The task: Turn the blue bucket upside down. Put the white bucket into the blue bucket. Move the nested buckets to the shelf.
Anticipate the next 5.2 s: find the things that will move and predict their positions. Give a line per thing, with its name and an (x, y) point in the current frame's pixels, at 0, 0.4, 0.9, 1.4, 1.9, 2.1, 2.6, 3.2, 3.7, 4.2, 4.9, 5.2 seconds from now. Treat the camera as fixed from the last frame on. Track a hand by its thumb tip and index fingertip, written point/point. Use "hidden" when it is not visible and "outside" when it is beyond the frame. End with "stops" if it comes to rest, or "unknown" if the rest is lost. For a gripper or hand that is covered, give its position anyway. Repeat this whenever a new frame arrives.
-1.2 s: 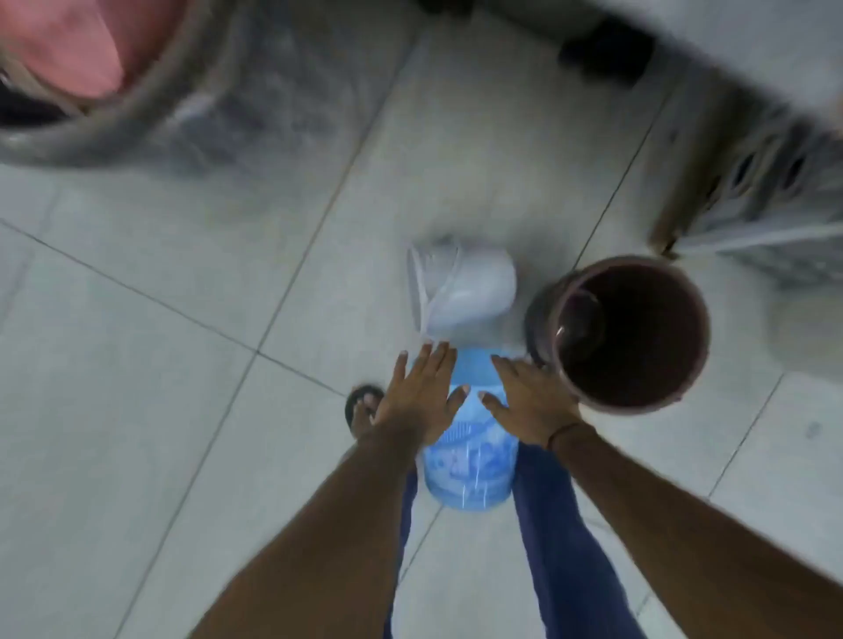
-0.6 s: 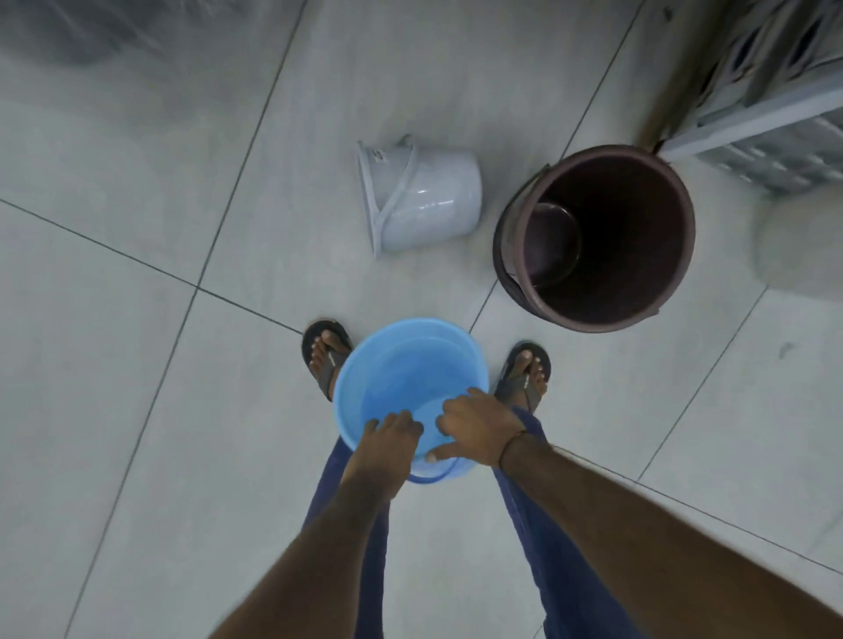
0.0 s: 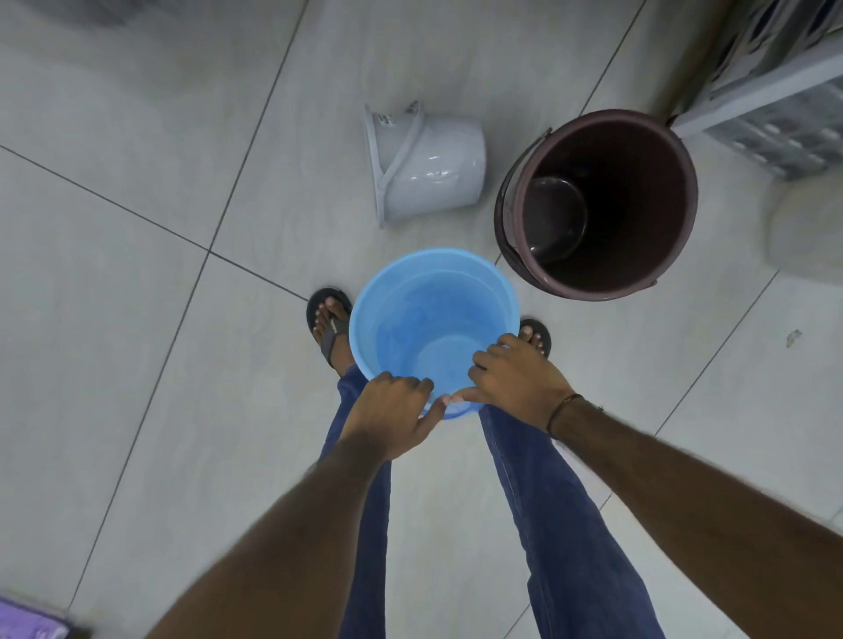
blue plastic bucket: (435, 329) (444, 348) (453, 369) (463, 384) (463, 384) (463, 384) (463, 384) (463, 384) (446, 348) (445, 357) (627, 225) (569, 233)
small white bucket: (425, 165) (425, 165) (425, 165) (407, 165) (374, 156) (381, 175) (375, 168) (443, 374) (440, 373) (443, 384) (688, 224) (604, 221)
left hand: (440, 397)/(419, 402) (445, 441)/(430, 439) (391, 317)/(390, 320) (377, 189)/(380, 194) (349, 229)/(360, 225) (361, 245)/(363, 235) (367, 255)/(337, 243) (428, 482)/(415, 461) (410, 377)/(389, 341) (396, 349)/(382, 328) (648, 147)/(611, 114) (563, 179)/(537, 144)
right hand: (469, 393)/(498, 383) (501, 428)/(510, 408) (479, 310)/(458, 296) (384, 139)/(378, 143) (413, 213)/(399, 190) (422, 226)/(405, 209) (426, 217)/(418, 223) (527, 479)/(519, 477) (499, 396)/(524, 374) (518, 388)/(534, 384) outside (708, 193)/(736, 173)

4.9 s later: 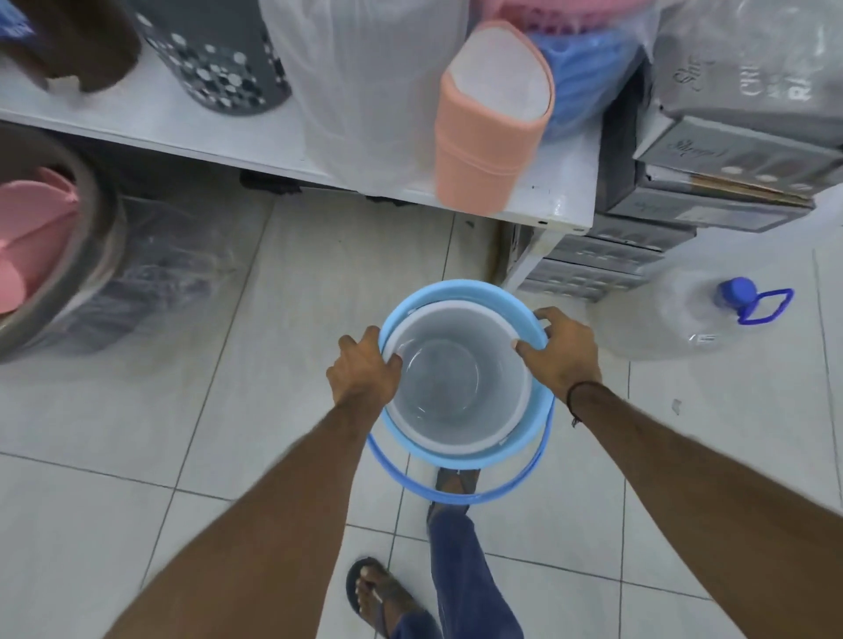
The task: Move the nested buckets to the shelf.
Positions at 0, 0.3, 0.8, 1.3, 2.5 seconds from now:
blue plastic bucket: (465, 374) (453, 385) (445, 389) (254, 293) outside
small white bucket: (456, 377) (447, 372) (427, 372) (108, 244) outside
dark brown bucket: (449, 367) (449, 367) (449, 367) (159, 424) outside
left hand: (397, 353)/(377, 341) (404, 362)/(381, 347) (387, 363)/(372, 350) (2, 227)/outside outside
right hand: (511, 342)/(530, 318) (489, 346)/(502, 329) (466, 362)/(488, 350) (198, 216)/(271, 191) outside

